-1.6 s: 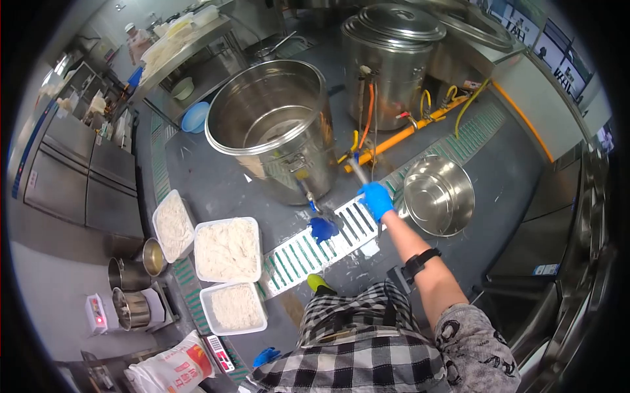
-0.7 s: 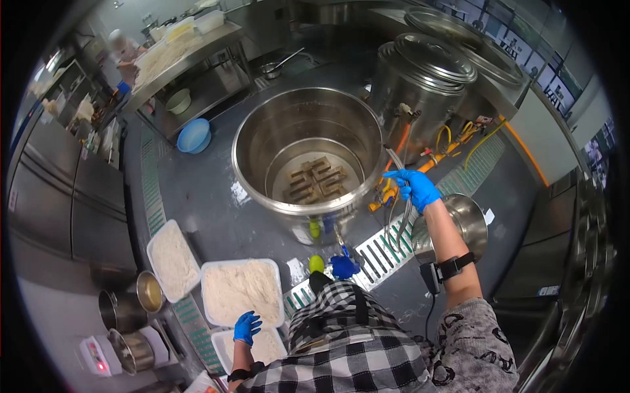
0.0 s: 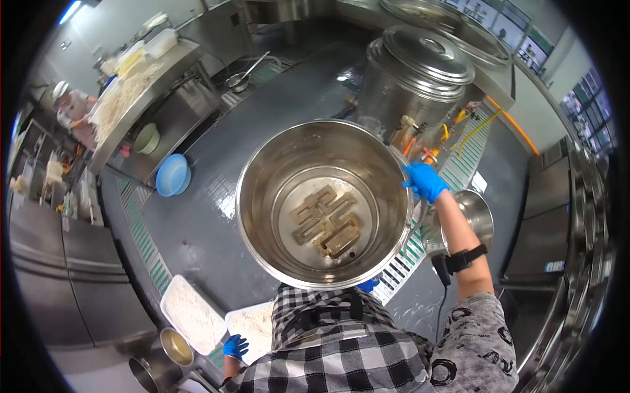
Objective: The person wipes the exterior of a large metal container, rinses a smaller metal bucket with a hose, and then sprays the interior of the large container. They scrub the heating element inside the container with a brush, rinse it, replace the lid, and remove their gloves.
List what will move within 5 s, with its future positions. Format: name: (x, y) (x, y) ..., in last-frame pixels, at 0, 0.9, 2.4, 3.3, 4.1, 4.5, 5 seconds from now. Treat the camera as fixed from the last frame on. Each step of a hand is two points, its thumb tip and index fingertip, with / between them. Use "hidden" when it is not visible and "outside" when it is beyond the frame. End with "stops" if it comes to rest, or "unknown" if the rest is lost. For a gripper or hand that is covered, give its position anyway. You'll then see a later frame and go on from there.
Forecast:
large stainless steel container: (324, 204) (324, 206) (271, 156) (278, 181) (277, 190) (261, 205) (268, 177)
clear hose with black-tipped nozzle: (402, 159) (395, 272) (247, 155) (224, 220) (213, 218) (205, 209) (207, 192)
left hand: (238, 337)/(240, 334) (255, 174)/(252, 152) (215, 160)/(218, 158) (253, 178)/(261, 170) (243, 191)/(251, 188) (240, 196)/(247, 188) (238, 187)/(248, 181)
right hand: (405, 168)/(401, 172) (399, 283)/(400, 283) (224, 174)/(236, 170) (200, 227)/(208, 225) (193, 218)/(202, 219) (189, 209)/(200, 211) (192, 194)/(199, 198)

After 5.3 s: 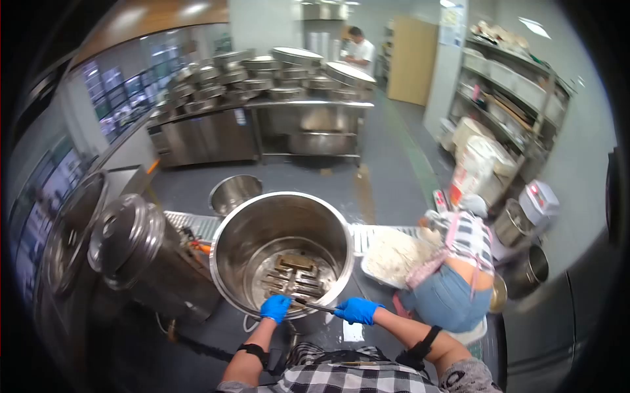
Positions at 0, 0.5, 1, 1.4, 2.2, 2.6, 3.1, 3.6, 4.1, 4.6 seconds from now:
clear hose with black-tipped nozzle: (320, 308) (312, 303) (318, 307) (321, 287) (350, 229) (365, 245) (350, 296) (376, 285) (379, 258) (379, 268)
left hand: (293, 299)/(287, 303) (284, 298)/(284, 297) (287, 299)/(285, 301) (294, 300)/(289, 307) (288, 297)/(284, 304) (291, 296)/(286, 302) (295, 299)/(287, 306) (331, 285)/(321, 295) (340, 266)/(330, 278) (337, 266)/(332, 273)
right hand: (335, 313)/(339, 316) (321, 308)/(327, 307) (337, 313)/(336, 314) (326, 294)/(330, 293) (358, 233)/(353, 229) (377, 253)/(370, 243) (369, 310)/(362, 296) (391, 295)/(384, 283) (393, 266)/(385, 257) (397, 275)/(395, 281)

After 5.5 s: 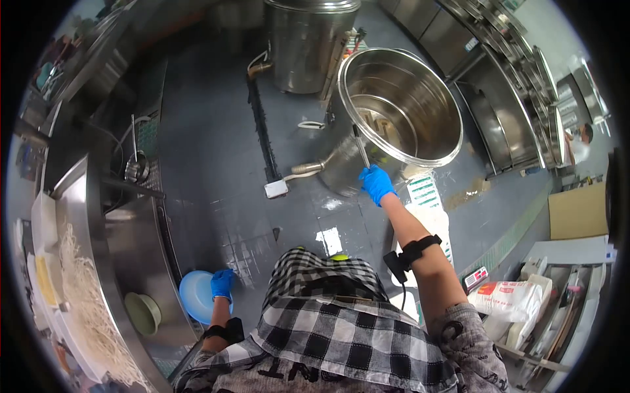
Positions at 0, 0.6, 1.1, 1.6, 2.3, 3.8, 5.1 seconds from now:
large stainless steel container: (390, 120) (390, 120) (390, 120) (390, 120) (382, 131) (390, 124) (444, 109)
clear hose with black-tipped nozzle: (362, 151) (380, 203) (360, 152) (421, 131) (448, 103) (411, 134) (470, 141)
left hand: (229, 269)/(230, 271) (235, 265)/(241, 265) (251, 241)/(258, 243) (308, 178)/(309, 182) (316, 132)/(317, 133) (315, 111)/(318, 115) (417, 83)/(413, 85)
right hand: (362, 173)/(362, 175) (379, 216)/(378, 221) (363, 171)/(365, 172) (436, 142)/(432, 144) (455, 111)/(453, 110) (426, 138)/(420, 139) (482, 148)/(476, 145)

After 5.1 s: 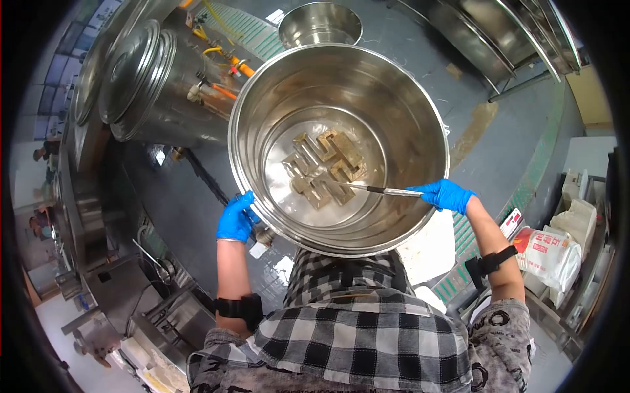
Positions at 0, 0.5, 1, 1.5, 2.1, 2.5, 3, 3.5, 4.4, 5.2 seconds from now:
large stainless steel container: (338, 151) (367, 139) (368, 139) (363, 140) (374, 133) (384, 135) (385, 137) (387, 134) (377, 135) (344, 146)
clear hose with black-tipped nozzle: (399, 193) (387, 196) (417, 99) (342, 162) (449, 137) (461, 138) (461, 126) (464, 130) (416, 173) (353, 159)
left hand: (248, 193)/(250, 192) (265, 175)/(266, 177) (267, 171)/(271, 171) (268, 169)/(274, 171) (281, 160)/(285, 162) (280, 160)/(285, 162) (286, 158)/(287, 162) (293, 151)/(293, 162) (283, 155)/(290, 158) (286, 158)/(288, 159)
right hand: (423, 199)/(413, 192) (417, 193)/(405, 189) (429, 111)/(425, 101) (384, 156)/(360, 145) (462, 153)/(459, 142) (458, 156)/(465, 140) (467, 148)/(468, 130) (472, 139)/(468, 134) (437, 170)/(416, 166) (393, 168)/(371, 157)

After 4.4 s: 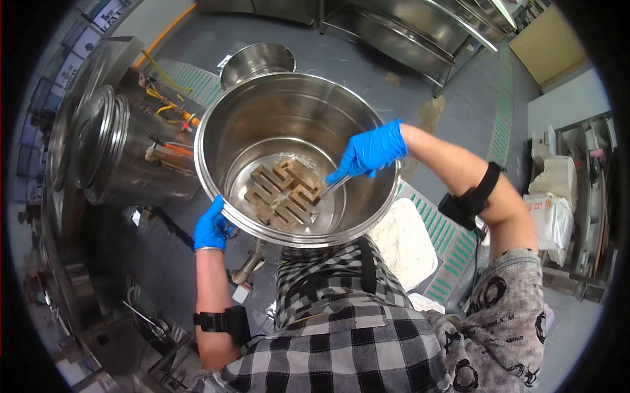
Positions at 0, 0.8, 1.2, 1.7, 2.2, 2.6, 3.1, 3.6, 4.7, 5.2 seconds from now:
large stainless steel container: (297, 160) (264, 187) (291, 166) (301, 165) (294, 157) stops
clear hose with black-tipped nozzle: (335, 185) (272, 187) (285, 193) (284, 207) (318, 113) (261, 156) (346, 101) (288, 185) (292, 201) (302, 145)
right hand: (355, 176)/(335, 179) (308, 186)/(286, 182) (324, 202)/(293, 193) (308, 211)/(287, 207) (324, 125)/(323, 120) (294, 154)/(286, 148) (351, 111)/(350, 112) (316, 175)/(306, 176) (319, 192)/(310, 192) (319, 153)/(313, 148)

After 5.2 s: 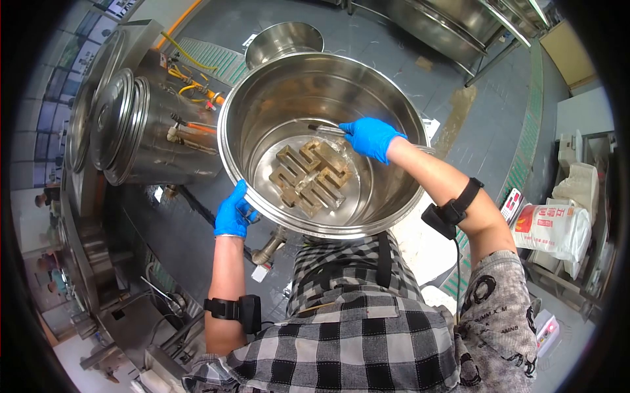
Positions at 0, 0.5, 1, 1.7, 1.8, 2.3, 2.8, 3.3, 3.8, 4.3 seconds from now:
large stainless steel container: (323, 145) (324, 146) (323, 146) (324, 146) (325, 146) (323, 147) (321, 147) (319, 148) (320, 148) (301, 161)
clear hose with black-tipped nozzle: (332, 131) (344, 183) (365, 166) (367, 166) (366, 166) (347, 186) (332, 98) (292, 183) (420, 123) (411, 106)
right hand: (350, 140)/(344, 134) (369, 180)/(360, 181) (388, 171)/(387, 169) (386, 173)/(386, 169) (384, 174)/(384, 170) (369, 184)/(361, 181) (342, 111)/(338, 113) (323, 172)/(304, 164) (424, 148)/(424, 147) (425, 115)/(419, 112)

